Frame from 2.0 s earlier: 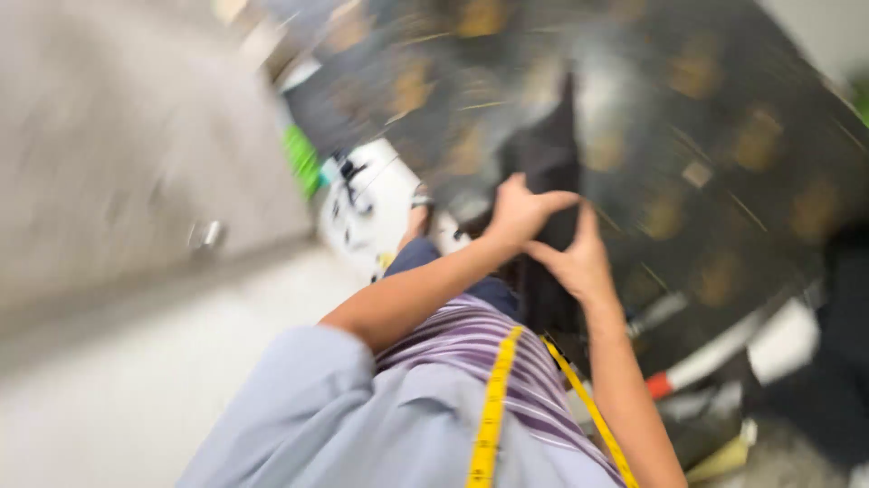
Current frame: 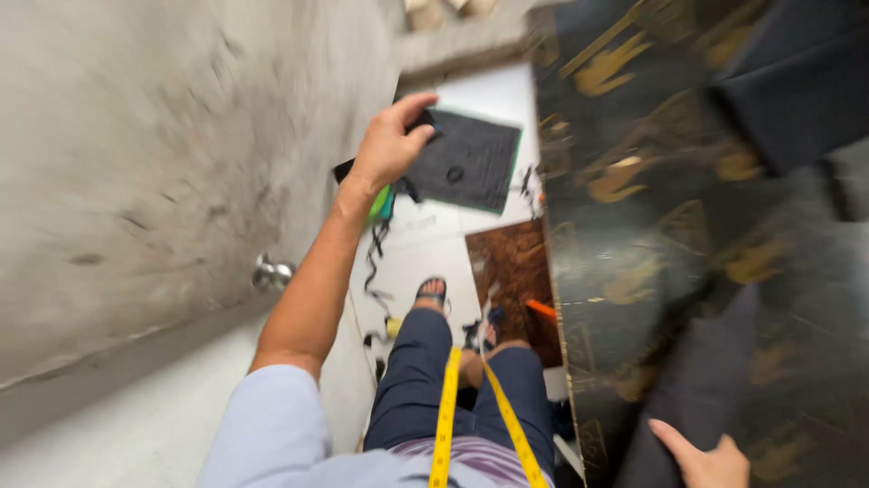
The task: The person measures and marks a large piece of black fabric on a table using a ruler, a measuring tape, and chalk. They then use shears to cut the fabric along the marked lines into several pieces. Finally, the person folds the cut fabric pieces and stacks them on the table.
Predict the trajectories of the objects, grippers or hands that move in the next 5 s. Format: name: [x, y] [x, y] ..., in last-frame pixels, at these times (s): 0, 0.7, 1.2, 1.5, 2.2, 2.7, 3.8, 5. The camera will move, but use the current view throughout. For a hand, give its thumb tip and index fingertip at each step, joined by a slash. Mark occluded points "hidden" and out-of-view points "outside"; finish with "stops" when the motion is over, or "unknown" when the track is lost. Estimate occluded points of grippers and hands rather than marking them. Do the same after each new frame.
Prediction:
rolled black fabric bundle: [693, 420] outside outside outside outside outside outside outside
left hand: [428, 131]/[437, 100] outside outside outside outside outside outside/[748, 479] outside
right hand: [655, 424]/[693, 440] outside outside outside outside outside outside outside

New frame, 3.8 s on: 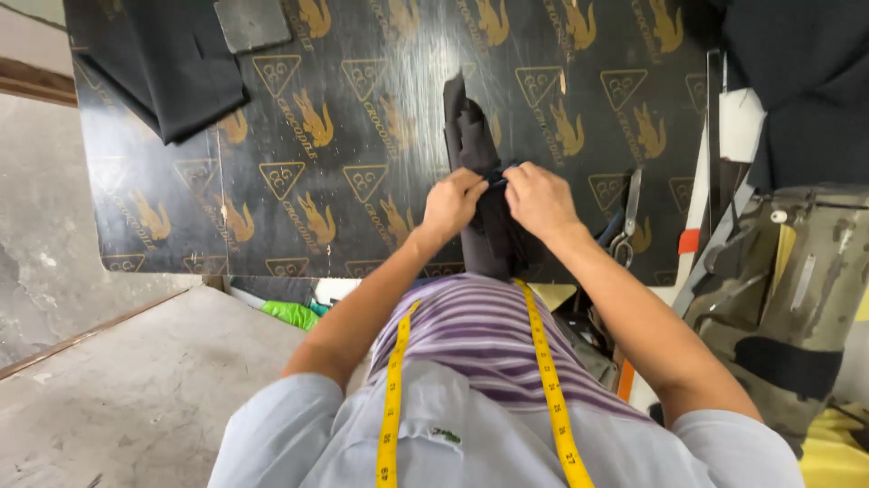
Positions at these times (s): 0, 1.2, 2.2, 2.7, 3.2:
rolled black fabric bundle: [482, 190] [477, 196] [456, 198] [441, 200] [438, 217]
blue-edged black fabric strip: [496, 179] [488, 195] [483, 189] [452, 189] [440, 200]
left hand: [488, 183]/[484, 181] [481, 199]/[479, 191] [462, 198]/[464, 187] [442, 196]/[445, 198] [427, 216]/[415, 205]
right hand: [509, 184]/[508, 178] [497, 208]/[496, 209] [511, 183]/[514, 190] [445, 215]/[456, 212] [472, 211]/[473, 213]

